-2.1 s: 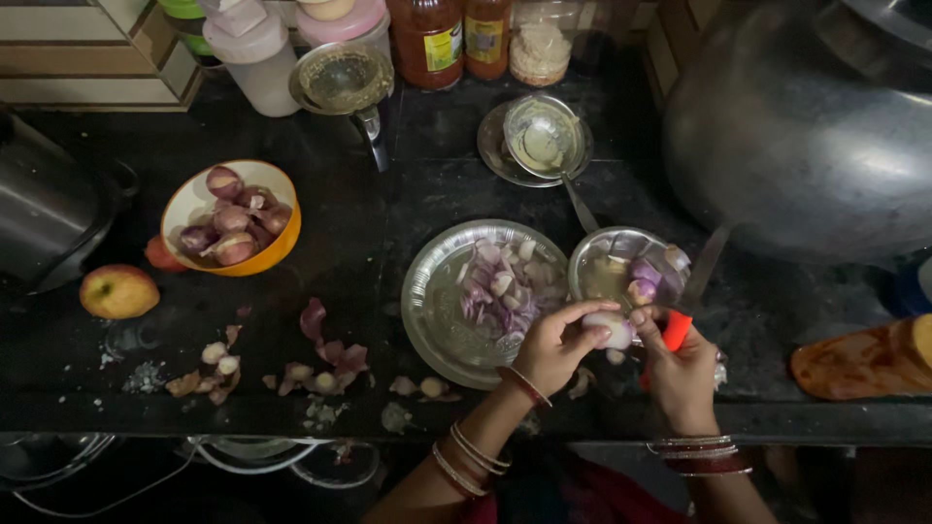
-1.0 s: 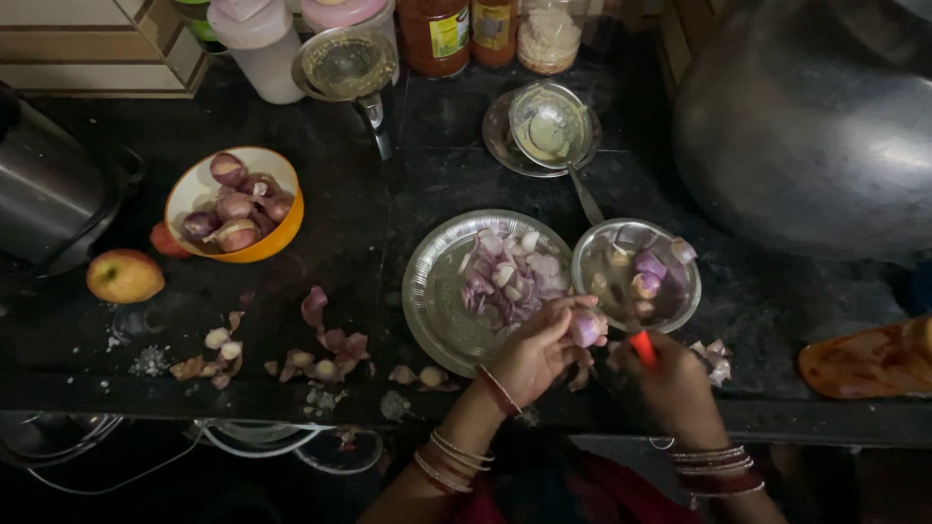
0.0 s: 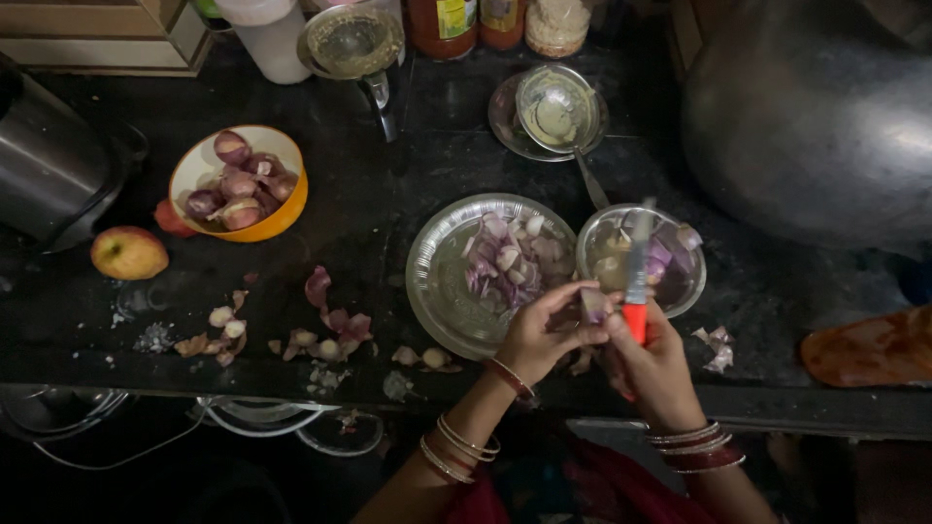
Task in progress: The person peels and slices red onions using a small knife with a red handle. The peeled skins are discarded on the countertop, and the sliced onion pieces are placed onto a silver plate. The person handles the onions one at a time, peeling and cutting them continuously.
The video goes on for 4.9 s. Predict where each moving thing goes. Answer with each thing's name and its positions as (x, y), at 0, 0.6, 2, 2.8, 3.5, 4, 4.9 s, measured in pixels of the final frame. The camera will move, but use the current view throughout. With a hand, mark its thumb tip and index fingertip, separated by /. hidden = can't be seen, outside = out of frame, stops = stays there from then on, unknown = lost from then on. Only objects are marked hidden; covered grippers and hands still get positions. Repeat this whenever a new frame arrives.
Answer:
small knife with red handle: (636, 294) (638, 294) (625, 292) (618, 289) (620, 295) (623, 293) (632, 307)
small red onion: (594, 306) (585, 319) (582, 320) (582, 323) (581, 315) (579, 313) (555, 308)
left hand: (605, 334)/(597, 284) (576, 298)/(598, 314) (585, 299)/(589, 324) (583, 298)/(590, 327) (585, 305)/(579, 309) (582, 301)/(583, 303) (540, 295)/(567, 290)
right hand: (612, 316)/(605, 307) (595, 332)/(604, 294) (598, 326)/(603, 312) (611, 326)/(601, 303) (606, 322)/(605, 320) (605, 316)/(605, 316) (607, 343)/(634, 298)

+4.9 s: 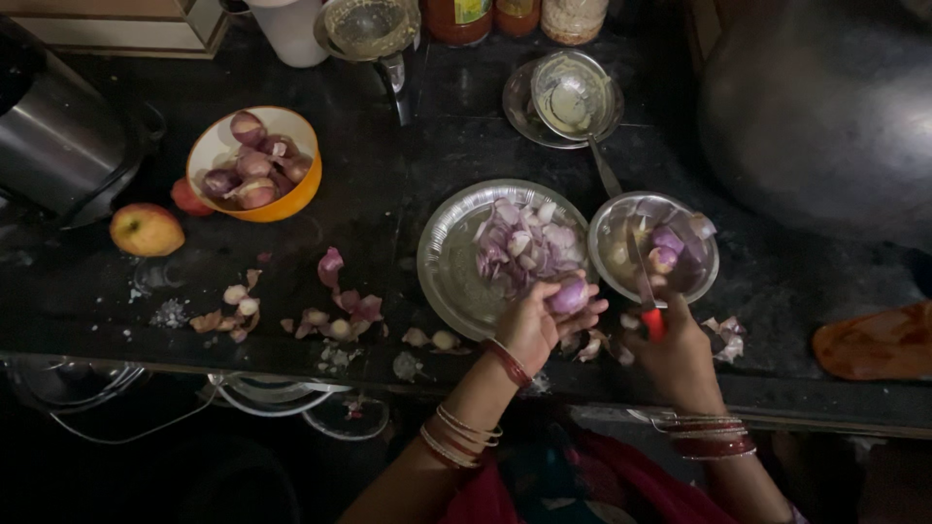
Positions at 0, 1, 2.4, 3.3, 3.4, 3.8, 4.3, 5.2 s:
small knife with red handle: (647, 295) (662, 294) (667, 287) (674, 313) (671, 309) (673, 288) stops
small red onion: (568, 295) (580, 297) (595, 293) (605, 295) (604, 292) (599, 296) (597, 293) (595, 288)
left hand: (553, 282)/(581, 278) (570, 272)/(596, 283) (593, 301)/(600, 273) (599, 302)/(608, 282) (604, 305)/(607, 277) (604, 318)/(606, 284) (605, 312)/(605, 279) (602, 303)/(601, 275)
right hand: (621, 331)/(649, 287) (631, 306)/(655, 275) (636, 290)/(625, 286) (623, 321)/(622, 305) (625, 317)/(625, 305) (628, 306)/(629, 291) (626, 302)/(626, 290) (635, 296)/(629, 285)

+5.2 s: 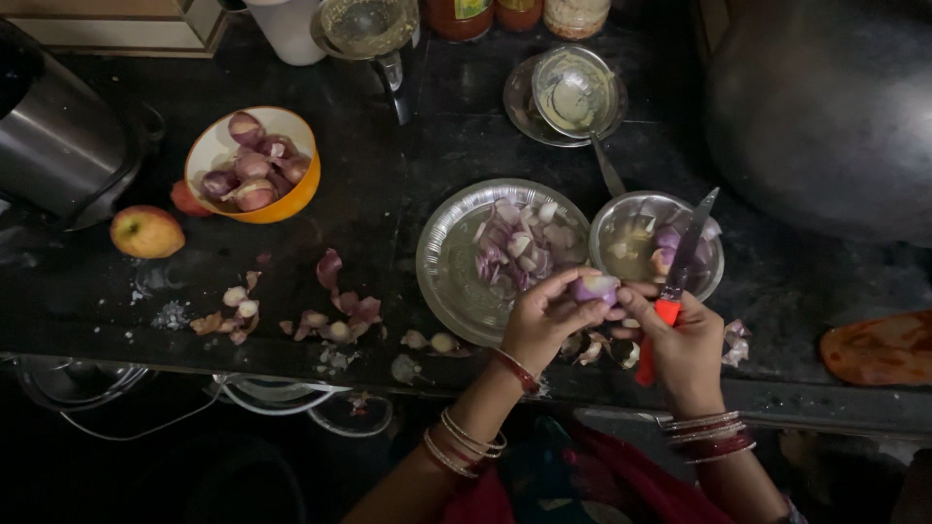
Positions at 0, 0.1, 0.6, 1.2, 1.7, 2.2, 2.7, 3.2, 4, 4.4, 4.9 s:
small knife with red handle: (674, 288) (674, 289) (656, 302) (657, 309) (663, 318) (663, 320) (645, 317) (666, 303) (700, 312) (711, 327) (695, 289)
small red onion: (594, 290) (597, 293) (589, 308) (590, 302) (595, 297) (596, 299) (580, 285) (590, 283) (592, 269) (550, 247) (501, 221)
left hand: (601, 305)/(600, 276) (599, 302)/(599, 277) (580, 280)/(597, 294) (577, 276)/(601, 286) (581, 273)/(608, 279) (579, 276)/(607, 277) (568, 273)/(570, 274) (597, 295)/(599, 265) (607, 250)/(606, 261) (655, 251)/(650, 242) (505, 204)/(515, 216)
right hand: (635, 298)/(629, 285) (634, 296)/(630, 285) (611, 329)/(615, 300) (610, 325)/(619, 301) (614, 322)/(619, 307) (619, 324)/(627, 308) (611, 331)/(608, 314) (620, 296)/(619, 281) (662, 314)/(675, 295) (676, 346)/(681, 331) (666, 288)/(661, 270)

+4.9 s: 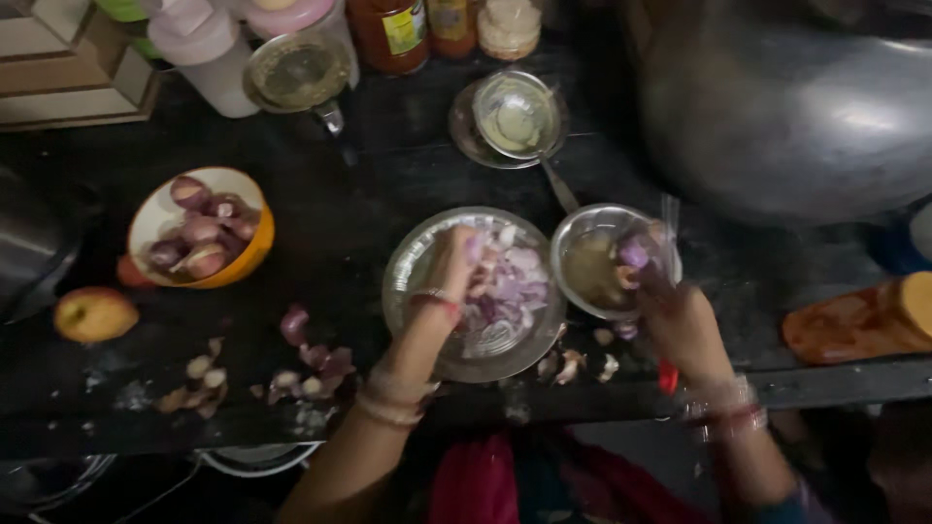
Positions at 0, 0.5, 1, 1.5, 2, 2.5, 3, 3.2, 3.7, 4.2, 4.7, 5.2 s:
small knife with red handle: (668, 291) (661, 264) (655, 239) (648, 215) hidden hidden hidden (584, 272) (451, 312) (454, 313) (467, 322) (457, 307)
small red onion: (472, 247) (405, 286) (413, 290) (411, 292) (423, 301) (430, 297) (431, 288) stops
left hand: (473, 231)/(486, 240) (414, 294)/(404, 269) (413, 298)/(418, 273) (418, 302)/(416, 279) (430, 301)/(420, 275) (433, 306)/(426, 286) (431, 296)/(434, 272) stops
right hand: (641, 295)/(634, 276) (607, 257)/(615, 245) (599, 250)/(609, 246) (616, 244)/(636, 228) (605, 260)/(618, 236) (605, 279)/(617, 261) (603, 244)/(616, 230) (562, 293)/(582, 267) (464, 341)/(460, 314) (461, 335)/(454, 304) (478, 355)/(473, 326) (461, 321)/(459, 304)

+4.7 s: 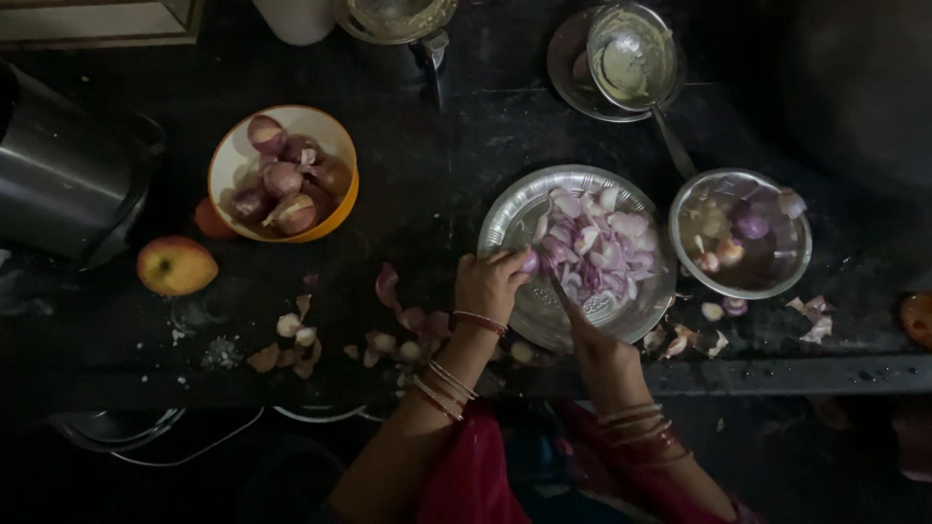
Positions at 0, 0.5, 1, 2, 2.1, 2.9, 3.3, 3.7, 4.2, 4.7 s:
small knife with red handle: (566, 303) (552, 284) (556, 294) (556, 295) (556, 292) (555, 293) (555, 289) (551, 277) (556, 302) (539, 268)
right hand: (580, 339)/(573, 307) (558, 301)/(553, 281) (573, 332)/(568, 299) (575, 338)/(565, 298) (569, 331)/(559, 290) (570, 330)/(564, 296) (566, 324)/(565, 290) (553, 300)/(547, 283) (571, 339)/(563, 309) (544, 290)/(535, 263)

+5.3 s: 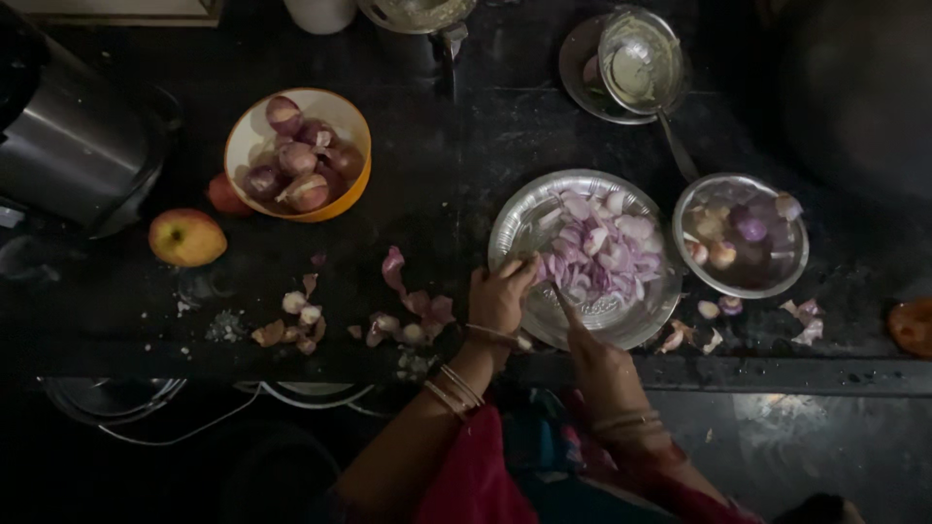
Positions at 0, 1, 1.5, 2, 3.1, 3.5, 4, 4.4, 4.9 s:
small knife with red handle: (565, 307) (553, 291) (551, 285) (547, 279) (640, 257) (592, 263) (536, 292) (555, 306) (547, 320)
small red onion: (537, 269) (529, 264) (529, 264) (528, 263) (542, 274) (530, 262) (515, 244) (523, 247) (524, 254)
left hand: (530, 276)/(535, 252) (525, 272)/(527, 252) (529, 266)/(529, 257) (524, 269)/(531, 248) (539, 278)/(538, 264) (525, 276)/(530, 255) (513, 252)/(521, 229) (508, 240)/(524, 226) (524, 258)/(517, 245)
right hand: (574, 339)/(568, 303) (563, 323)/(557, 285) (558, 320)/(554, 281) (548, 295)/(541, 278) (620, 293)/(638, 263) (585, 290)/(605, 266) (526, 339)/(542, 295) (544, 340)/(557, 300) (544, 352)/(550, 315)

